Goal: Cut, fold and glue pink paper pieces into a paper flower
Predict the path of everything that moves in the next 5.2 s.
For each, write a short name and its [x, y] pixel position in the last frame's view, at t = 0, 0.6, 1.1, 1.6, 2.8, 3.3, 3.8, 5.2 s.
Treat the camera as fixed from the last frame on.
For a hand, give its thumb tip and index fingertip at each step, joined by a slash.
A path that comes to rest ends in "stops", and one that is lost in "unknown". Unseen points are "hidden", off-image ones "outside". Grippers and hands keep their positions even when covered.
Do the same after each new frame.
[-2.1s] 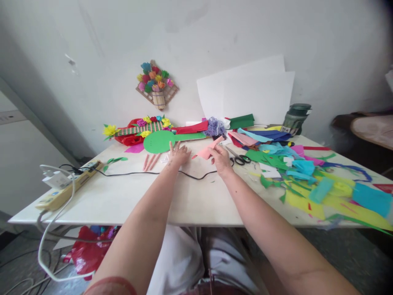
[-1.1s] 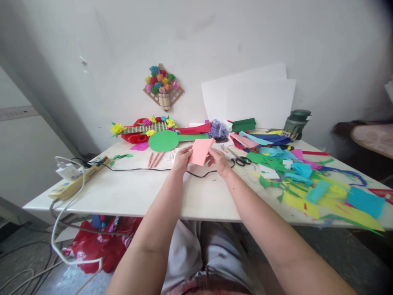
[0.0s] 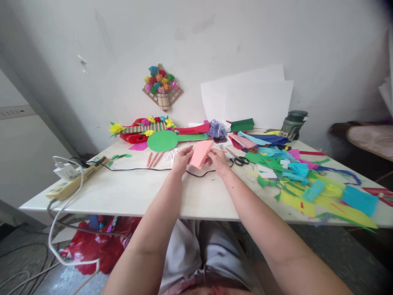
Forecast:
pink crepe paper sheet: [201, 153] [203, 154] [196, 151] [191, 151] [188, 152] [189, 153] [191, 153] [194, 158]
left hand: [196, 151]/[195, 147] [201, 159]/[204, 147] [186, 144]/[191, 141] [179, 142]/[186, 139] [174, 141]/[182, 141] unknown
right hand: [207, 153]/[206, 155] [208, 151]/[208, 152] [204, 154]/[209, 144] [205, 152]/[207, 150] [202, 166]/[199, 166] [190, 172]/[197, 164] [193, 165]/[191, 150] [200, 152]/[201, 144]

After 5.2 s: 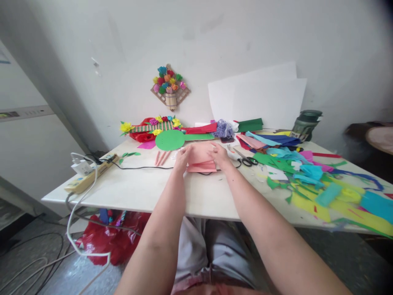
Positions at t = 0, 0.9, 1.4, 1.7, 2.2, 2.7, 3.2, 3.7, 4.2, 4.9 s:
thin white paper stick: hidden hidden hidden [181, 138] [195, 143] [202, 150] stops
right hand: [207, 151]/[209, 143] [210, 151]/[207, 147] [210, 151]/[206, 148] [209, 150]/[206, 148] [213, 153]/[207, 149] [210, 146]/[212, 152] [216, 144]/[216, 146] [214, 145]/[215, 146] unknown

